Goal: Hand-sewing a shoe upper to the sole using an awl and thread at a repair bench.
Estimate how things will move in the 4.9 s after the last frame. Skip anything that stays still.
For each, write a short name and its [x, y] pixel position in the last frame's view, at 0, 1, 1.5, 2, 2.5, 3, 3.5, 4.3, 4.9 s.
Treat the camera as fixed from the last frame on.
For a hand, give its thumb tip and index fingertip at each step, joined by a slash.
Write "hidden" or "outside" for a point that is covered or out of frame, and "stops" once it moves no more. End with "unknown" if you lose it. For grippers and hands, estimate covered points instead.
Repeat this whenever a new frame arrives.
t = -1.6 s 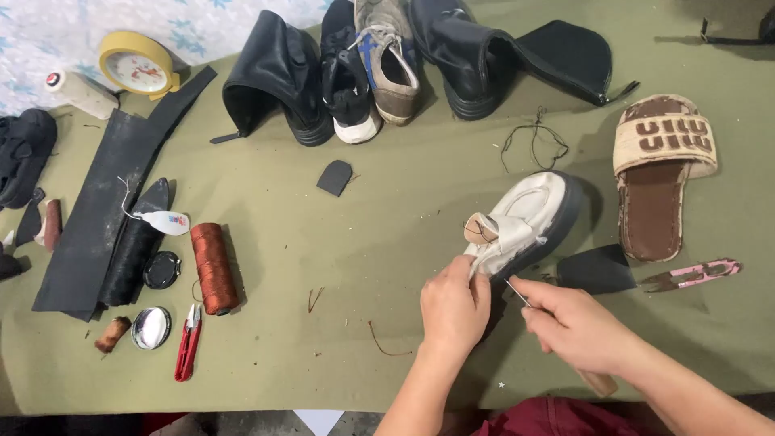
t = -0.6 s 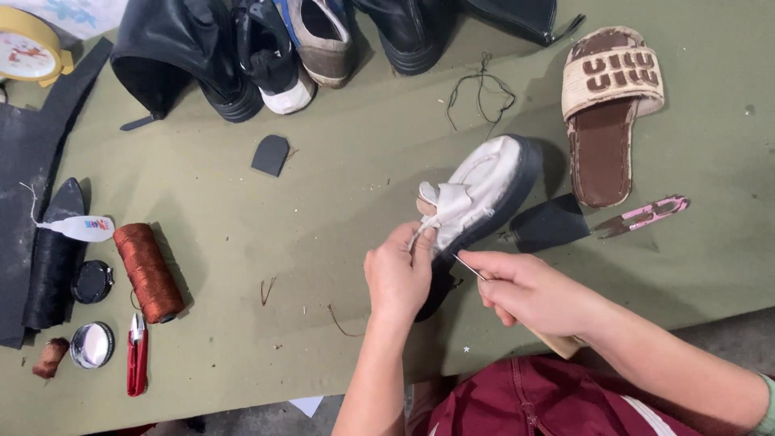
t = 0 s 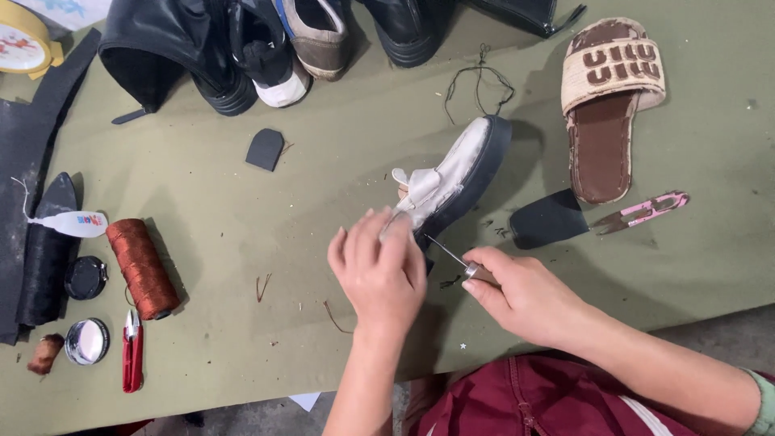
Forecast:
white loafer with black sole: [446, 191] [459, 191] [461, 201] [459, 197] [465, 201] [431, 177] [435, 175] [429, 172] [427, 173]
wooden-handled awl: [484, 277] [504, 268] [514, 268] [515, 256] [511, 286] [523, 270] [486, 231] [530, 249] [530, 249]
pink thread snips: [643, 212] [643, 212] [643, 212] [643, 212] [643, 212] [643, 212] [643, 212] [621, 219] [473, 242]
left hand: [400, 237]/[408, 221] [411, 249]/[412, 224] [403, 277]/[414, 230] [403, 282]/[410, 230] [417, 259]/[420, 234] [435, 246]/[392, 212] [414, 243]/[392, 201] [386, 221]/[394, 212] [399, 216]/[401, 212]
right hand: [469, 282]/[467, 261] [501, 277]/[485, 275] [508, 269]/[491, 267] [543, 241]/[492, 250] [513, 287]/[504, 291] [519, 289]/[514, 268] [466, 242]/[473, 236] [641, 242]/[622, 210] [477, 261]/[473, 235]

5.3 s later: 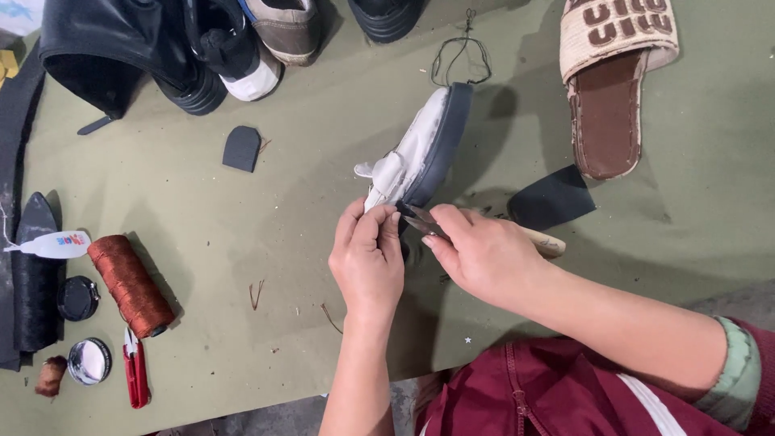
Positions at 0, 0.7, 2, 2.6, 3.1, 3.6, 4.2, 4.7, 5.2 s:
white loafer with black sole: [414, 162] [417, 160] [408, 182] [425, 174] [431, 175] stops
wooden-handled awl: [533, 240] [533, 240] [508, 227] [500, 265] stops
pink thread snips: [426, 223] [416, 218] [626, 211] stops
left hand: [387, 213]/[390, 210] [392, 212]/[393, 216] [392, 267]/[339, 215] [447, 276]/[388, 233] [457, 281]/[378, 230] [458, 282]/[400, 244] [449, 273]/[397, 242] stops
right hand: [431, 241]/[437, 219] [425, 228]/[435, 229] [512, 241]/[508, 215] [497, 276]/[487, 247] [501, 269]/[488, 243] [507, 271]/[490, 246] [506, 271]/[493, 238] stops

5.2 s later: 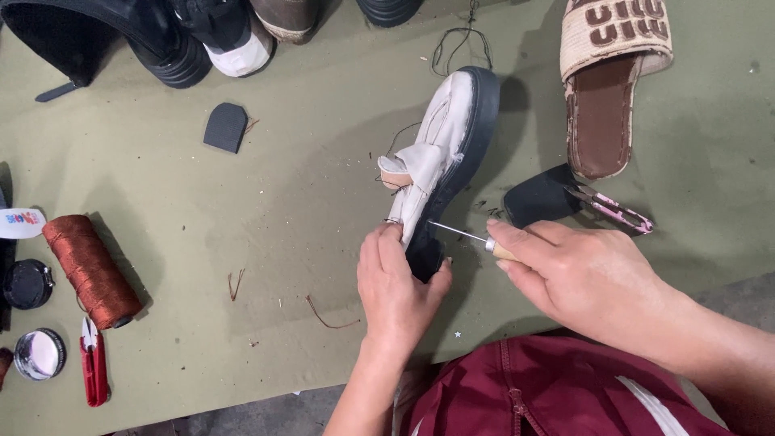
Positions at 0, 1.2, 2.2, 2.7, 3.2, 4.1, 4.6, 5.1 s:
wooden-handled awl: [501, 249] [495, 253] [521, 274] [513, 263] [510, 258] [506, 269] [502, 263] [495, 251]
left hand: [442, 263]/[398, 227] [435, 249]/[408, 224] [408, 231]/[410, 224] [417, 229]/[415, 227] stops
right hand: [508, 261]/[495, 226] [497, 269]/[487, 229] [521, 282]/[507, 267] [511, 283]/[504, 243] [510, 276]/[505, 242] [505, 270]/[493, 273] [502, 271]/[495, 262] [496, 260]/[492, 235]

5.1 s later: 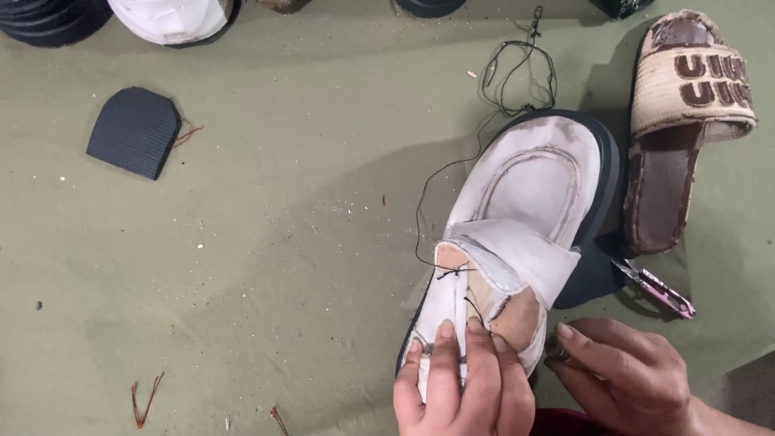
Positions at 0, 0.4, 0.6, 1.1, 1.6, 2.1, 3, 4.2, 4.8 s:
white loafer with black sole: [511, 245] [512, 244] [516, 242] [521, 249] [561, 277] [545, 279] [517, 278] stops
long black thread: [518, 73] [518, 73] [518, 73] [518, 73] [518, 73] [520, 72] [530, 74] outside outside
left hand: [502, 349]/[498, 341] [504, 349]/[500, 341] [505, 350]/[504, 340] [510, 346]/[508, 343] [480, 318]/[500, 318] [490, 311]/[479, 308] [463, 381]/[451, 392] outside outside
right hand: [555, 358]/[564, 334] [557, 370]/[560, 334] [554, 370]/[558, 332] [569, 375]/[545, 330] [555, 356]/[549, 322] [555, 373]/[550, 332] [555, 376]/[551, 334] [549, 364]/[544, 325] [549, 362]/[545, 324]

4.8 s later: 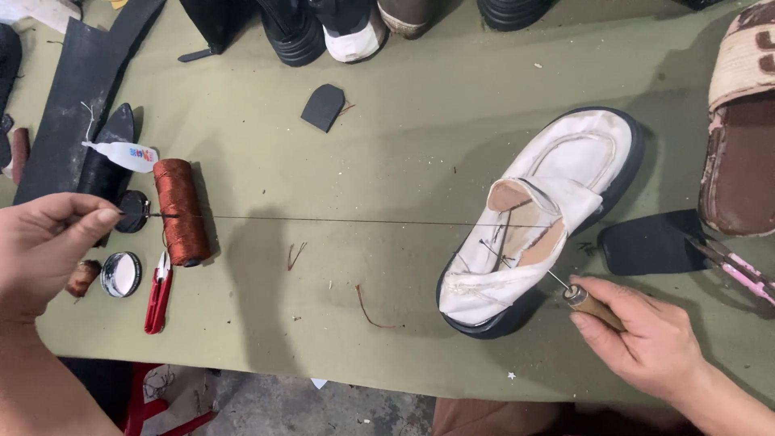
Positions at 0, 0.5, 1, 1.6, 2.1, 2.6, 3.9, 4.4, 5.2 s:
white loafer with black sole: [539, 218] [539, 218] [539, 218] [548, 203] [517, 178] [513, 200] [508, 204] [516, 201] [559, 235]
wooden-handled awl: [587, 304] [588, 303] [589, 307] [585, 310] [658, 359] [662, 382] [636, 359] [643, 365] [651, 378]
long black thread: [170, 216] [168, 218] [340, 189] stops
left hand: [113, 211]/[115, 218] [87, 220]/[90, 229] [235, 167]/[177, 115] [515, 298]/[505, 269] [502, 289]/[463, 259] [478, 308]/[447, 269] [478, 260]/[464, 256] [483, 259]/[468, 260] [538, 270]/[542, 273]
right hand: [581, 318]/[580, 281] [583, 318]/[581, 281] [580, 316]/[580, 281] [586, 321]/[572, 295] [655, 363]/[661, 328] [657, 401]/[645, 358] [626, 371]/[628, 333] [632, 371]/[638, 339] [636, 385]/[649, 348]

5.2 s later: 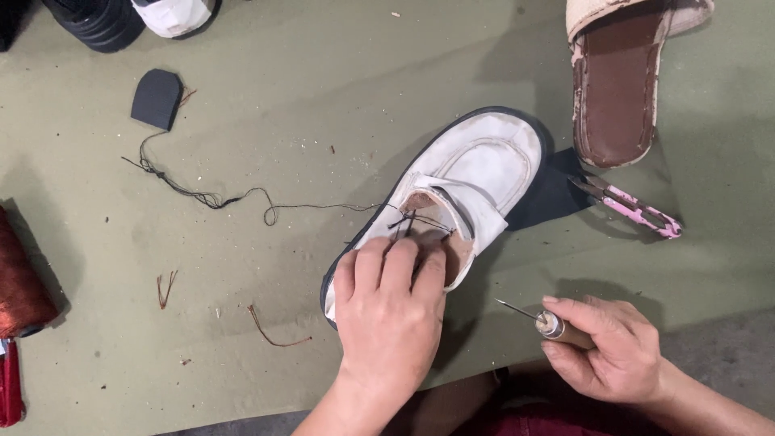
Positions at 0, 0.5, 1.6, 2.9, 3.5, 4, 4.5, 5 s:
white loafer with black sole: [446, 206] [451, 206] [466, 208] [462, 207] [450, 205] stops
wooden-handled awl: [561, 329] [537, 305] [559, 308] [555, 319] [554, 321] [550, 316] [567, 321] [560, 315]
left hand: [426, 252]/[433, 254] [401, 241]/[377, 281] [417, 256]/[396, 290] [431, 261]/[435, 279] [427, 260]/[437, 268] [433, 254]/[432, 285] [437, 253]/[433, 283] [437, 254]/[438, 275]
right hand: [549, 339]/[555, 300] [548, 333]/[539, 278] [578, 328]/[562, 276] [577, 336]/[560, 289] [565, 342]/[550, 295] [560, 325]/[547, 301] [571, 342]/[552, 297] [563, 337]/[546, 296]

